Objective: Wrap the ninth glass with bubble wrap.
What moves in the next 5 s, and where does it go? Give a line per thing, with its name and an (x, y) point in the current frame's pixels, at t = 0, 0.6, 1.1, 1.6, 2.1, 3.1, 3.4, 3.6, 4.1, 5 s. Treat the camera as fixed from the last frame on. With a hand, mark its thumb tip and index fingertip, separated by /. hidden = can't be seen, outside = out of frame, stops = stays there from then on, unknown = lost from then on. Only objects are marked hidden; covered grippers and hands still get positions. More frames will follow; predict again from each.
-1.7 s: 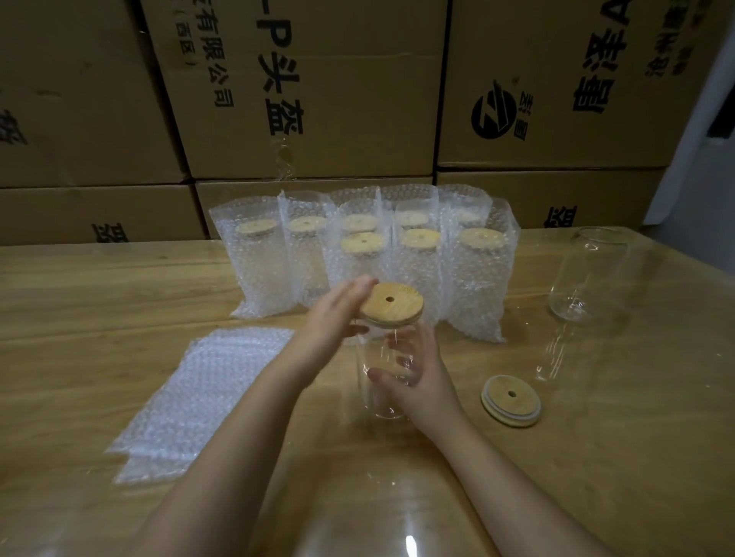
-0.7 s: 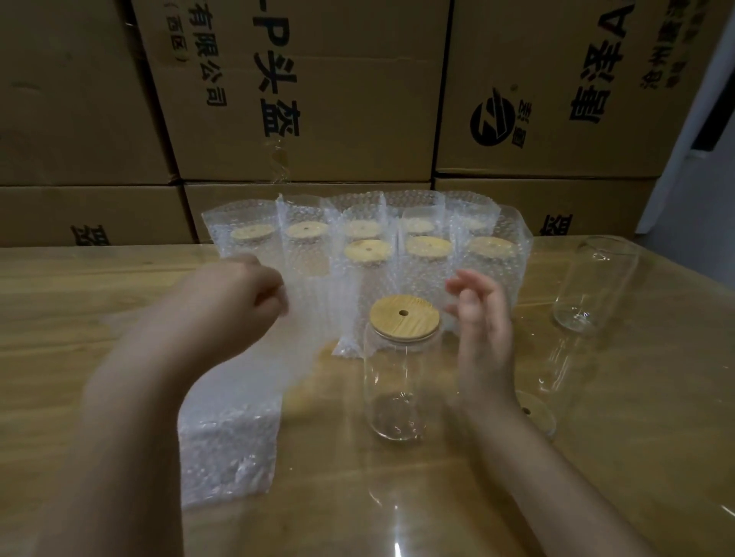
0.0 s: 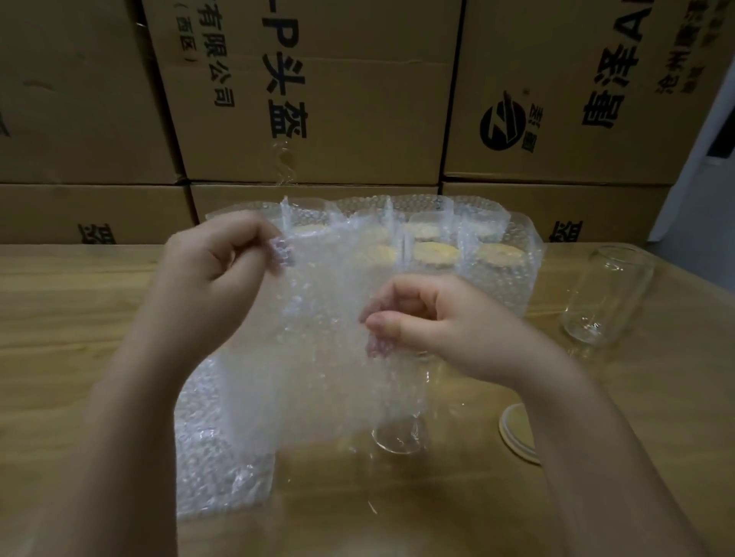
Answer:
bubble wrap bag: (316, 339) (388, 372) (315, 362) (373, 407) (327, 394) (289, 304) (289, 287) (284, 292) (278, 265) (360, 341)
left hand: (257, 255)/(287, 270) (345, 250)/(356, 292) (315, 280)/(288, 277) (405, 264)/(352, 315) (328, 277)/(320, 294) (399, 284)/(392, 297) (456, 299)/(436, 327) (453, 292)/(436, 320) (412, 294)/(389, 301) (335, 274)/(308, 257)
right hand: (367, 324)/(362, 329) (384, 271)/(340, 227) (375, 261)/(332, 246) (366, 300)/(364, 290) (309, 299)/(343, 307) (388, 294)/(364, 302) (396, 302)/(406, 292) unknown

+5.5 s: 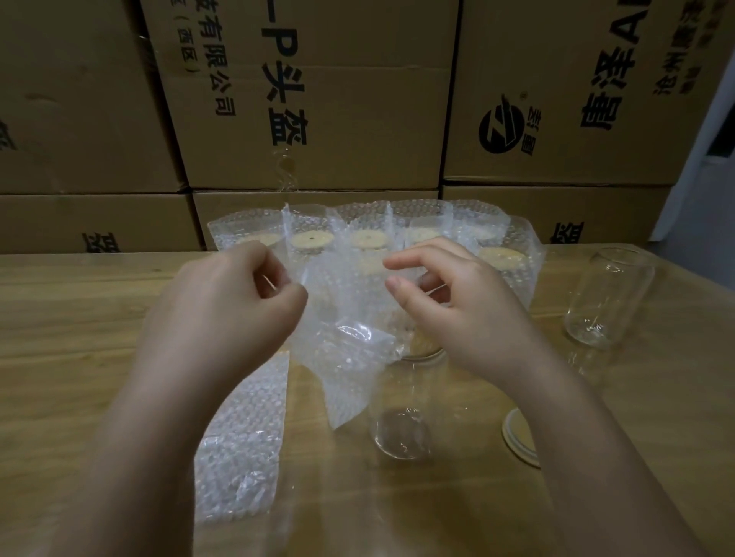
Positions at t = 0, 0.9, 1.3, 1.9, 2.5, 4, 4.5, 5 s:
clear drinking glass: (408, 400) (420, 378) (474, 196) (411, 266) (416, 328) (383, 393) (396, 378) (401, 384)
round wooden lid: (418, 339) (435, 311) (593, 181) (478, 223) (441, 258) (396, 340) (408, 322) (411, 328)
bubble wrap bag: (348, 333) (357, 325) (363, 328) (338, 358) (397, 367) (383, 370) (396, 358) (400, 363)
left hand: (291, 286)/(294, 295) (324, 271)/(320, 266) (343, 276)/(340, 263) (323, 274)/(327, 265) (370, 280)/(371, 262) (328, 307)/(348, 287) (407, 334)/(410, 295) (387, 333)/(379, 334)
right hand: (389, 274)/(378, 268) (398, 350)/(430, 318) (597, 142)/(585, 175) (449, 213)/(478, 219) (411, 295)/(443, 256) (430, 264)/(404, 261) (449, 277)/(422, 273) (459, 288)/(442, 301)

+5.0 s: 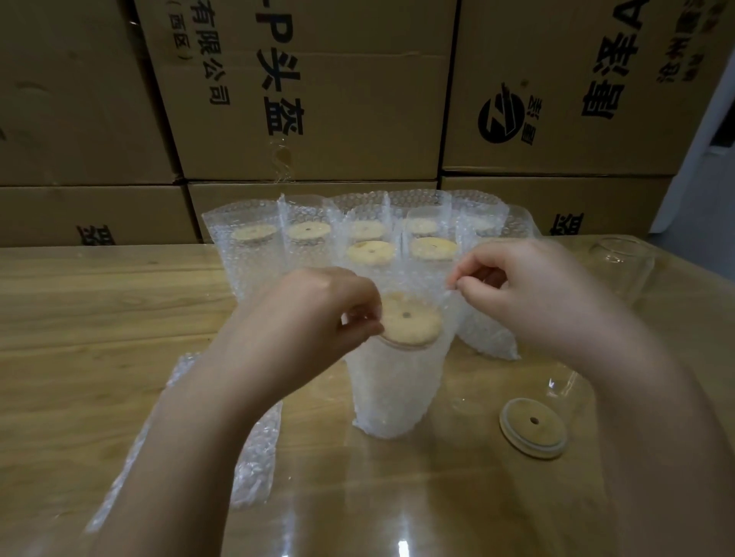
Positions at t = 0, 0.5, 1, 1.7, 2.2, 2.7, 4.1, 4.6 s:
clear drinking glass: (396, 374) (398, 370) (384, 377) (365, 388) (370, 389) (374, 389) (372, 383) (367, 377)
round wooden lid: (407, 318) (403, 310) (389, 314) (362, 324) (371, 324) (373, 328) (372, 324) (362, 320)
bubble wrap bag: (396, 354) (396, 350) (382, 354) (370, 373) (372, 374) (375, 372) (371, 354) (371, 354)
left hand: (382, 323)/(374, 325) (354, 302)/(346, 301) (328, 290)/(321, 290) (325, 316)/(330, 313) (328, 317)/(333, 316) (332, 319)/(335, 315) (316, 308)/(313, 303) (344, 411)/(361, 324)
right hand: (457, 277)/(439, 291) (450, 276)/(448, 284) (441, 291)/(450, 295) (348, 351)/(348, 323) (350, 354)/(367, 324) (443, 319)/(426, 329) (445, 278)/(436, 278) (427, 377)/(415, 300)

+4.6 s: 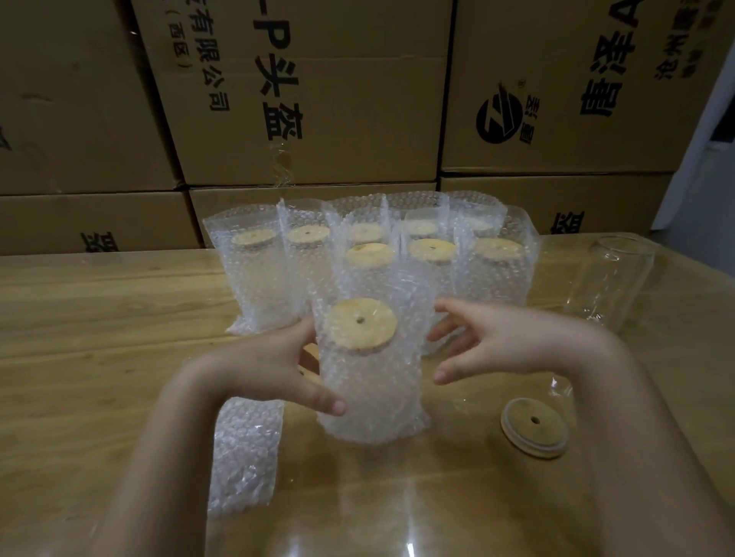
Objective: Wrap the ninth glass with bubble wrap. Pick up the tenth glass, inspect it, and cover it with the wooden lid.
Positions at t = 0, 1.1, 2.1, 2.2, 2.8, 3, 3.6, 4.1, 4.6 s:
clear drinking glass: (366, 379) (258, 315) (319, 313) stops
round wooden lid: (361, 323) (237, 260) (310, 266) (309, 263) stops
bubble wrap bag: (370, 356) (253, 292) (313, 300) stops
left hand: (344, 413)/(361, 326) (284, 300)/(226, 249) (335, 358)/(291, 324) (332, 355)/(288, 318) (330, 351)/(283, 319) (324, 348)/(288, 310) (333, 369)/(300, 325) (351, 394)/(364, 401) (346, 389)/(360, 396)
right hand: (426, 378)/(414, 302) (355, 357)/(359, 380) (350, 360)/(357, 379) (350, 360)/(357, 379) (349, 360)/(355, 380) (351, 360)/(356, 380) (356, 363)/(361, 385) (522, 274)/(521, 301) (600, 278)/(605, 273)

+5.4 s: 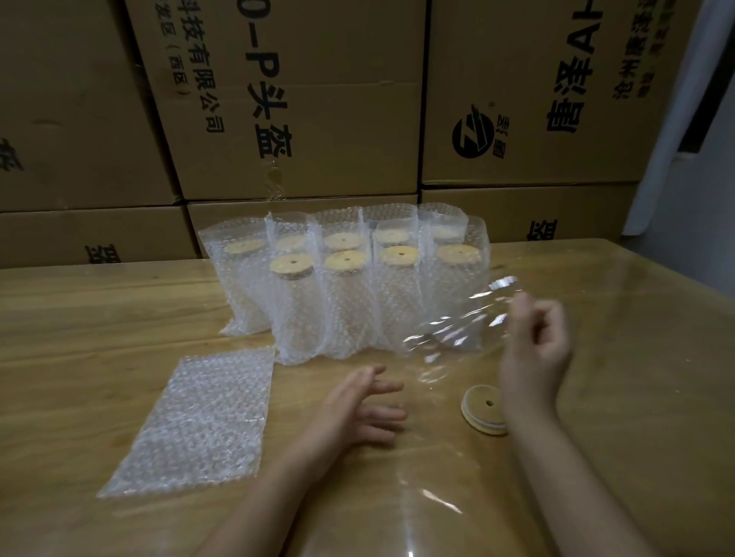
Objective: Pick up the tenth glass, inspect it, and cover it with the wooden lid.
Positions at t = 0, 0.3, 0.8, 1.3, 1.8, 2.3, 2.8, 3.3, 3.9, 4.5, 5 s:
clear drinking glass: (462, 327) (347, 353) (341, 351) (362, 382) (349, 368) (354, 374) (345, 364) (359, 385) (346, 384) (363, 380) (377, 375)
left hand: (372, 368)/(388, 368) (301, 347)/(322, 342) (308, 348)/(289, 328) (316, 353)/(320, 342) (320, 361)/(301, 329) (298, 349)/(310, 337) (320, 362)/(297, 327) (330, 369)/(327, 336) (298, 352)/(314, 353) (349, 393)/(329, 345) (338, 359)/(359, 372)
right hand: (524, 297)/(520, 327) (393, 339)/(381, 354) (382, 355)/(398, 323) (404, 344)/(390, 320) (406, 350)/(385, 343) (419, 338)/(388, 332) (393, 349)/(394, 328) (415, 345)/(397, 330) (368, 406)/(367, 348) (423, 332)/(397, 338) (398, 356)/(433, 313)

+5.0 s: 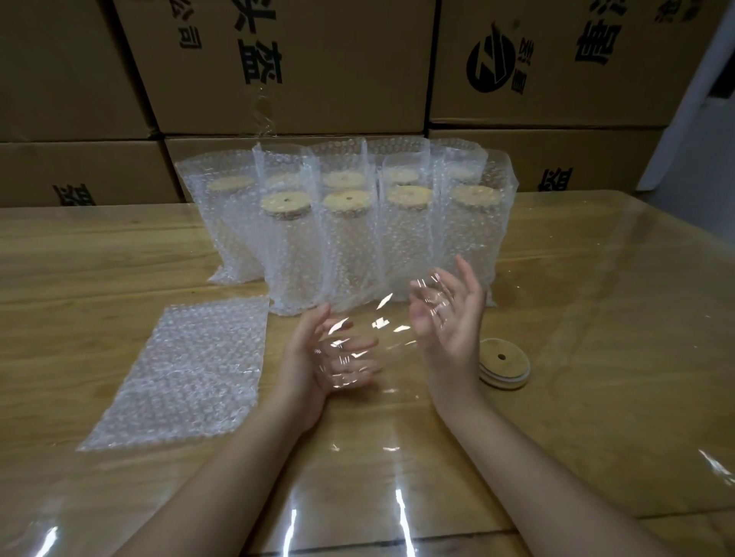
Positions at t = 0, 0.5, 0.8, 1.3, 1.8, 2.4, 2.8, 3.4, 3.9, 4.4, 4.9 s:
clear drinking glass: (385, 325) (398, 328) (390, 335) (357, 337) (384, 352) (362, 339) (387, 317) (380, 337) (368, 316) (363, 328) (362, 328)
round wooden lid: (503, 363) (503, 363) (503, 363) (503, 363) (503, 363) (503, 363) (503, 363) (503, 363) (503, 363) (465, 312) (354, 264)
left hand: (340, 307)/(362, 323) (370, 329)/(379, 289) (398, 353)/(415, 306) (325, 295)/(341, 278) (364, 308)/(357, 275) (355, 294)/(350, 284) (416, 360)/(359, 275) (380, 355)/(382, 294) (395, 344)/(337, 278) (389, 342)/(341, 283) (391, 342)/(340, 276)
right hand: (410, 304)/(450, 257) (421, 290)/(441, 266) (395, 304)/(413, 267) (342, 360)/(320, 323) (409, 278)/(403, 256) (373, 311)/(381, 281) (395, 309)/(362, 311) (432, 291)/(396, 295) (434, 284)/(423, 275) (445, 322)/(434, 283) (360, 284)/(357, 263)

